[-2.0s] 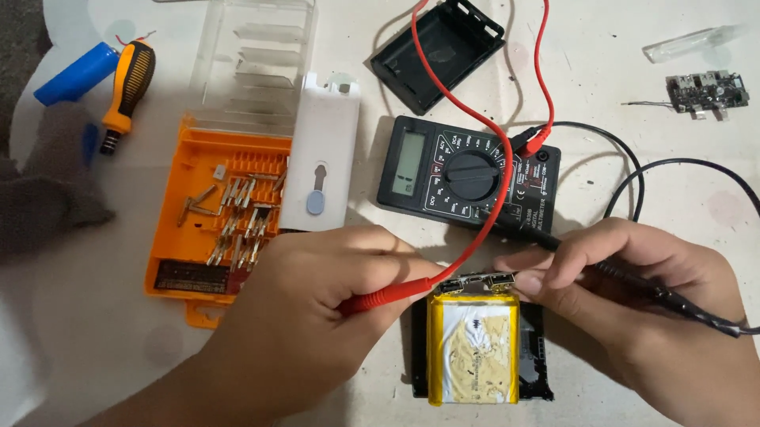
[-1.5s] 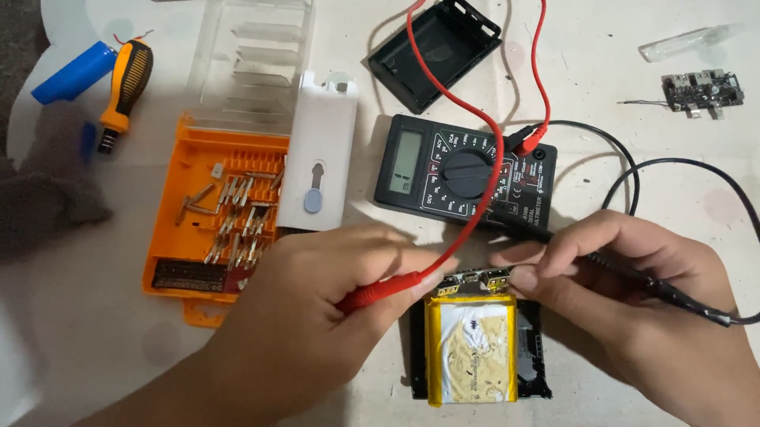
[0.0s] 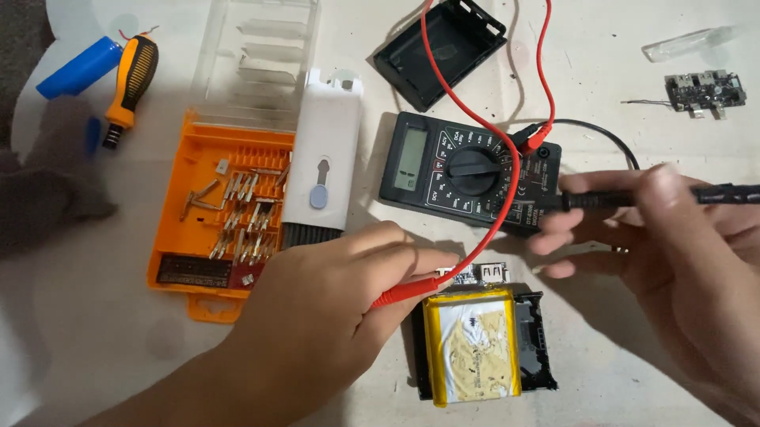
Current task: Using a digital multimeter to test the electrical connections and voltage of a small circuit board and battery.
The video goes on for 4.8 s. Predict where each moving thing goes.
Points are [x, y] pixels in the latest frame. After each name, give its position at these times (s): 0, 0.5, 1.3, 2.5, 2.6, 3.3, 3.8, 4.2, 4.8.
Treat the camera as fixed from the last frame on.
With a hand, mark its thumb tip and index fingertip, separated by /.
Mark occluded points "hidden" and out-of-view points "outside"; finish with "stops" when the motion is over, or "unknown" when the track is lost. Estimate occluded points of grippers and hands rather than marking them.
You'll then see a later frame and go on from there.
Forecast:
red multimeter probe: [394, 294] [392, 294] [391, 294] [383, 288] [384, 288] [381, 262] [342, 259] [378, 268] [390, 244]
black multimeter probe: [629, 198] [611, 254] [614, 274] [616, 286] [616, 285] [617, 281] stops
left hand: [420, 283]/[448, 260] [414, 283]/[442, 262] [413, 281]/[445, 262] [423, 276]/[433, 263] [425, 277]/[433, 263] [426, 254]/[444, 246] [422, 261]/[428, 233] [455, 308]/[426, 292] [416, 252]/[425, 243]
right hand: [646, 177]/[567, 184] [572, 255]/[567, 276] [550, 271]/[551, 297] [551, 293]/[517, 266] [545, 297]/[514, 268] [489, 271]/[462, 236] [492, 270]/[465, 236] [497, 271]/[469, 238] [493, 265]/[465, 230]

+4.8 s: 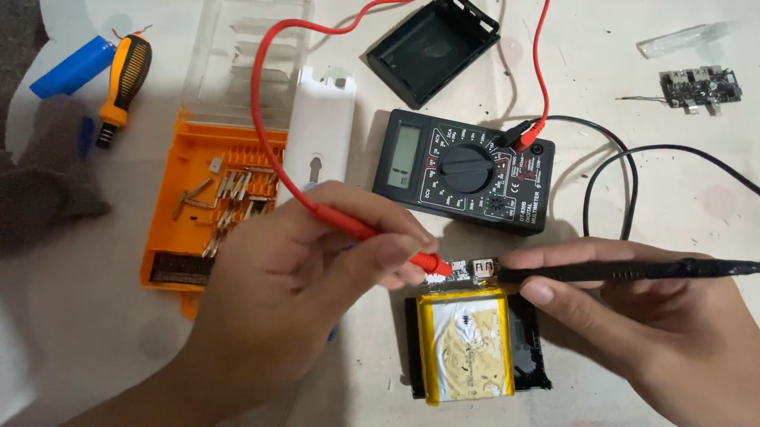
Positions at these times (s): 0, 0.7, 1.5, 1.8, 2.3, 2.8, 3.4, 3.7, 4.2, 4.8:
red multimeter probe: [380, 238] [380, 239] [389, 297] [394, 319] [387, 312] [381, 281] [381, 276] [380, 278] [387, 285] [381, 274]
left hand: [404, 246]/[415, 238] [401, 244]/[421, 238] [429, 305]/[428, 280] [438, 327]/[431, 299] [419, 311]/[426, 299] [410, 290]/[424, 264] [407, 284]/[423, 264] [409, 285]/[421, 264] [417, 295]/[430, 269] [407, 282]/[423, 262]
right hand: [485, 260]/[458, 225] [492, 266]/[464, 231] [525, 286]/[497, 255] [533, 290]/[506, 259] [535, 287]/[504, 256] [521, 274]/[489, 244] stops

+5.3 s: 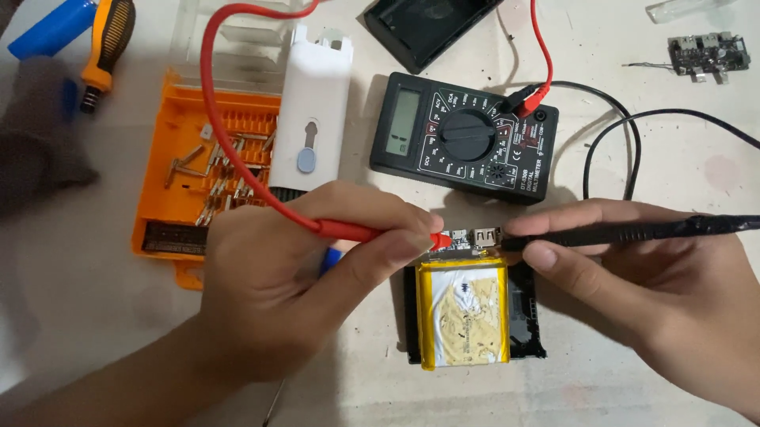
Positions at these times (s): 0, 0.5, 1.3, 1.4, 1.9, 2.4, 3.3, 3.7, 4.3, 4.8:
red multimeter probe: [380, 235] [388, 230] [404, 211] [404, 213] [387, 243] [383, 250] [381, 251] [379, 252] [355, 271] [358, 298]
left hand: [408, 242]/[420, 224] [419, 242]/[426, 221] [420, 236]/[434, 200] [421, 239]/[432, 210] [416, 251]/[419, 227] [419, 250]/[411, 236] [417, 258]/[412, 234] [412, 259]/[412, 237] [404, 259]/[392, 250] [412, 257]/[368, 289]

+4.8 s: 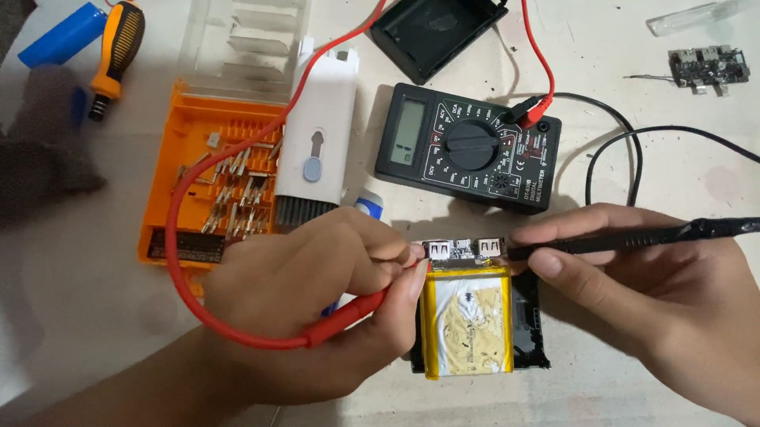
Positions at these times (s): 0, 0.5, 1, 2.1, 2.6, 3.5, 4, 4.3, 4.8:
red multimeter probe: [363, 306] [356, 303] [363, 300] [363, 299] [364, 299] [374, 335] [380, 343] [386, 319] [375, 309]
black multimeter probe: [608, 241] [607, 241] [619, 221] [623, 253] [629, 285] [629, 276] stops
left hand: [417, 266]/[374, 297] [415, 265]/[366, 295] [416, 270]/[377, 298] [413, 266]/[374, 297] [417, 266]/[378, 297] [432, 305]/[386, 329] [447, 317]/[386, 340] [442, 309]/[388, 333] [418, 291]/[378, 301]
right hand: [544, 232]/[513, 230] [549, 229]/[518, 231] [537, 204]/[506, 215] [553, 260]/[525, 248] [546, 277]/[518, 255] stops

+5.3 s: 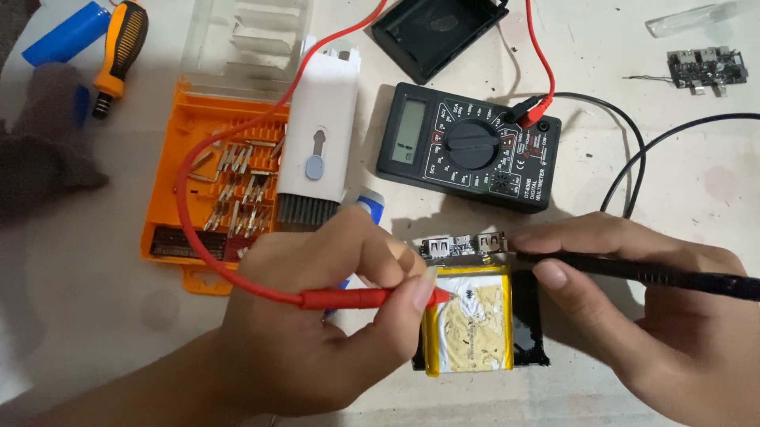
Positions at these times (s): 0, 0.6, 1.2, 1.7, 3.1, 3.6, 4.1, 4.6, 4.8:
red multimeter probe: [374, 298] [373, 293] [354, 265] [359, 283] [411, 258] [379, 222] [389, 239] [388, 246] [383, 244]
black multimeter probe: [625, 270] [604, 259] [602, 250] [601, 249] [631, 250] [656, 238] [625, 232] [606, 273] [605, 278]
yellow-edged battery with attached circuit board: [468, 307] [467, 309] [467, 309] [467, 308] [469, 314] [466, 290] [413, 309] [413, 288] [412, 287]
black plastic case half: [526, 318] [526, 318] [526, 318] [526, 318] [528, 326] [495, 315] stops
left hand: [425, 285]/[375, 293] [419, 279]/[377, 278] [405, 249]/[380, 263] [411, 256]/[373, 276] [474, 376]/[458, 233] [461, 312]/[451, 194] [435, 287]/[439, 236] [426, 264]/[430, 225] [432, 252]/[428, 221]
right hand: [544, 271]/[520, 251] [538, 287]/[541, 272] [542, 283]/[547, 273] [541, 280]/[546, 270] [600, 271]/[565, 252] [640, 262]/[601, 238] [593, 252]/[555, 221] [528, 295]/[524, 280] [530, 297]/[532, 290]

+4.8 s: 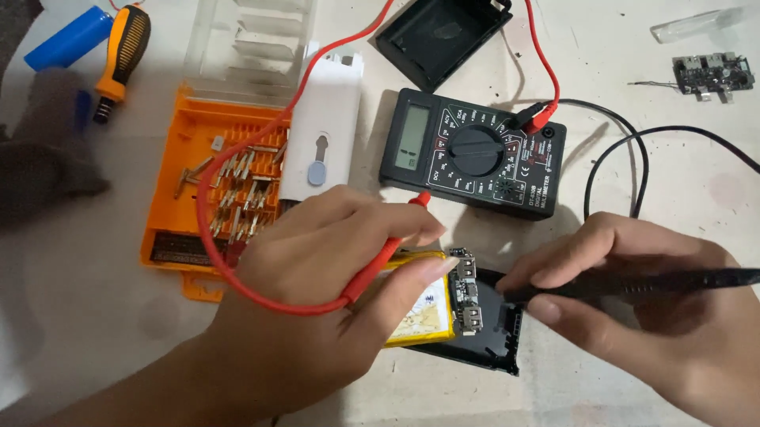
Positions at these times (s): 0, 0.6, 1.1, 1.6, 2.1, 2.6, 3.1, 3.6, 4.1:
red multimeter probe: [385, 253] [341, 228] [342, 243] [357, 277] [387, 263] [416, 200] [412, 195] [406, 198] [404, 202]
black multimeter probe: [612, 287] [601, 290] [600, 333] [597, 327] [598, 322] [600, 320] [604, 313] [603, 286] [600, 291]
left hand: [434, 261]/[431, 229] [320, 183]/[405, 229] [346, 202]/[385, 284] [401, 246]/[428, 293] [444, 273]/[441, 264] [439, 249]/[439, 227] [435, 243]/[438, 226] [435, 242]/[432, 231] [433, 242]/[433, 232]
right hand: [535, 305]/[537, 298] [521, 305]/[527, 306] [522, 332]/[525, 322] [520, 325]/[522, 321] [521, 325]/[524, 313] [522, 322]/[523, 314] [525, 315]/[527, 311] [549, 302]/[541, 294] [542, 310]/[545, 283]

